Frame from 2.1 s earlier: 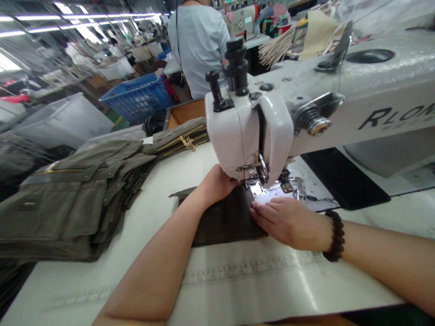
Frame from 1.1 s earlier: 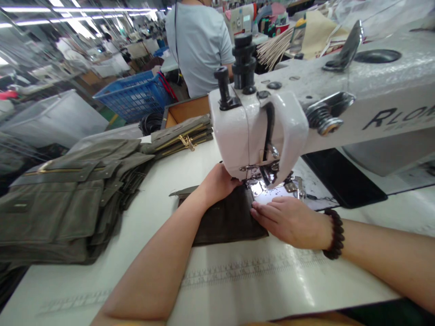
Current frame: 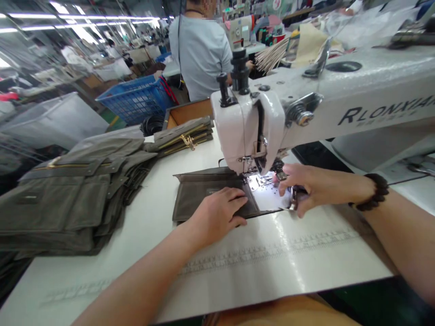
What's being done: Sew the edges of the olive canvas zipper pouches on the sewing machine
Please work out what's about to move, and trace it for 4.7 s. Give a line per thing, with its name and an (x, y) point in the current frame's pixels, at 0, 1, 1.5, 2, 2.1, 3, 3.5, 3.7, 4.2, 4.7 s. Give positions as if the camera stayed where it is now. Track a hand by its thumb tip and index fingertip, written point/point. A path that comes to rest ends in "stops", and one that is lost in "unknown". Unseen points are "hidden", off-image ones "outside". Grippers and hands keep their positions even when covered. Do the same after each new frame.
olive canvas zipper pouch: (207, 192) (212, 196) (212, 197) (210, 194) (210, 192) (207, 171) (207, 169) (207, 168) (198, 186) (222, 243)
left hand: (247, 220)/(248, 199) (249, 216)/(257, 211) (251, 216)/(256, 211) (248, 218)/(254, 211) (246, 216)/(253, 210) (240, 188)/(244, 185) (239, 184)/(243, 181) (239, 184)/(243, 182) (239, 197)/(240, 191) (240, 212)/(245, 198)
right hand: (292, 210)/(285, 195) (267, 223)/(262, 215) (267, 224)/(266, 216) (265, 224)/(260, 214) (264, 222)/(260, 213) (258, 213)/(253, 198) (258, 212)/(253, 198) (258, 212)/(253, 198) (261, 196)/(262, 190) (259, 186)/(269, 185)

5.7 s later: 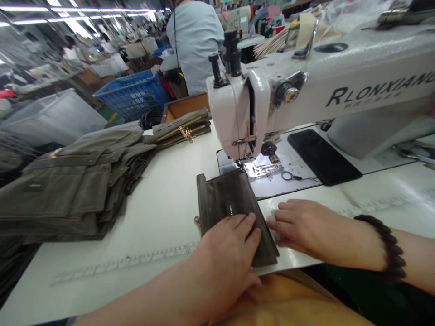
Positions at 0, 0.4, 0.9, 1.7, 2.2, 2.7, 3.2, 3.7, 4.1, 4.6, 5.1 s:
olive canvas zipper pouch: (233, 216) (231, 215) (235, 220) (234, 221) (234, 220) (232, 215) (226, 196) (222, 181) (218, 171) (213, 160) (211, 155)
left hand: (262, 260)/(258, 227) (238, 244)/(248, 231) (261, 266)/(274, 253) (268, 283)/(273, 260) (267, 283)/(272, 256) (260, 277)/(267, 252) (250, 239)/(258, 224) (242, 211)/(250, 203) (238, 199)/(245, 192) (233, 184)/(239, 177) (234, 174)/(238, 171)
right hand: (276, 239)/(272, 232) (288, 265)/(271, 253) (288, 274)/(287, 279) (297, 278)/(287, 274) (294, 275)/(282, 267) (289, 278)/(273, 271) (267, 236)/(268, 243) (256, 208)/(260, 214) (250, 191)/(256, 199) (251, 189)/(250, 191) (255, 187)/(251, 191)

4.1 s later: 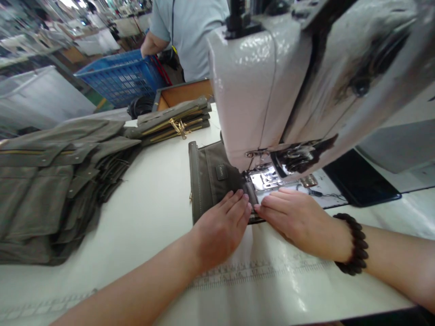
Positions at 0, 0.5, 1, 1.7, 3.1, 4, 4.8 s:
olive canvas zipper pouch: (217, 180) (212, 165) (210, 159) (208, 159) (194, 181) (215, 232) (219, 224)
left hand: (244, 222)/(251, 208) (237, 197)/(244, 187) (238, 184)/(242, 179) (236, 182)/(241, 178) (239, 198)/(239, 196) (257, 232)/(251, 203) (262, 260)/(260, 213)
right hand: (261, 213)/(266, 219) (260, 206)/(257, 206) (266, 205)/(259, 207) (261, 207)/(259, 208) (274, 194)/(275, 197) (269, 216)/(259, 206) (276, 221)/(264, 212)

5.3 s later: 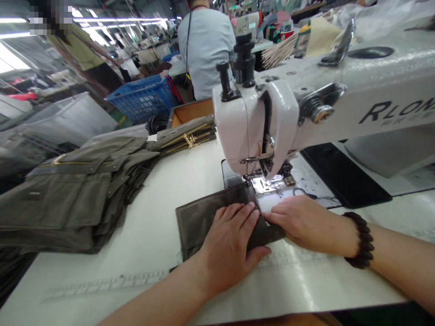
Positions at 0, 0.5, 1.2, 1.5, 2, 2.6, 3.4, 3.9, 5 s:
olive canvas zipper pouch: (223, 225) (223, 222) (222, 221) (222, 220) (222, 221) (218, 216) (212, 192) (211, 184) (210, 188)
left hand: (269, 252)/(259, 214) (267, 248)/(259, 213) (255, 233)/(257, 208) (257, 235)/(261, 211) (265, 241)/(262, 216) (264, 237)/(260, 212) (254, 205)/(250, 192) (247, 192)/(249, 193) (242, 206)/(248, 201)
right hand: (280, 224)/(268, 223) (290, 240)/(274, 224) (270, 239)/(257, 216) (270, 239)/(259, 222) (280, 238)/(283, 240) (275, 233)/(279, 239) (265, 198)/(263, 200) (268, 191)/(271, 184) (274, 210)/(263, 200)

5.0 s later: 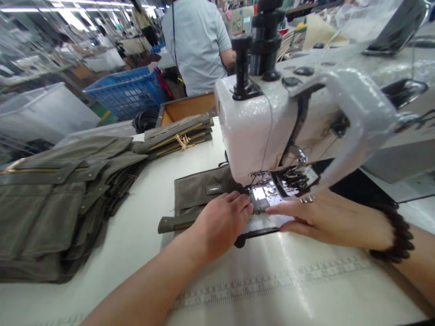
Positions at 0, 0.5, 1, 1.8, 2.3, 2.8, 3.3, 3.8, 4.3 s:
olive canvas zipper pouch: (207, 197) (207, 197) (207, 191) (205, 188) (207, 191) (208, 188) (214, 215) (215, 229) (217, 251)
left hand: (244, 216)/(250, 210) (245, 214)/(251, 210) (248, 207)/(251, 206) (247, 202)/(248, 201) (248, 209)/(251, 204) (249, 210)/(251, 204) (251, 250)/(251, 247) (248, 266)/(257, 252) (246, 294)/(259, 273)
right hand: (281, 222)/(268, 210) (273, 209)/(266, 211) (270, 202)/(260, 198) (270, 198)/(257, 194) (269, 203)/(259, 201) (266, 202)/(259, 200) (280, 251)/(284, 245) (292, 274)/(279, 255) (286, 288)/(291, 287)

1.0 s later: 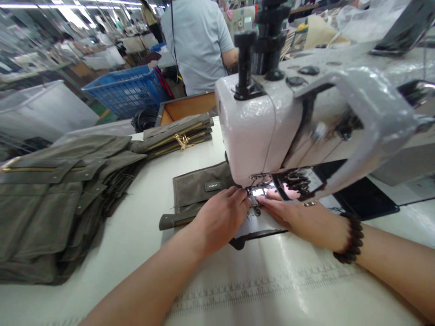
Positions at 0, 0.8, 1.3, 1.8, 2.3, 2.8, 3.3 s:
olive canvas zipper pouch: (206, 192) (205, 188) (206, 192) (207, 189) (213, 216) (214, 232) (216, 254)
left hand: (248, 209)/(251, 207) (246, 203)/(247, 203) (247, 210)/(250, 205) (248, 211)/(250, 206) (251, 253)/(251, 249) (247, 270)/(257, 255) (246, 299)/(259, 277)
right hand: (270, 203)/(260, 200) (270, 200)/(257, 195) (269, 205)/(259, 202) (266, 204)/(259, 202) (280, 254)/(284, 247) (293, 278)/(279, 258) (286, 293)/(291, 291)

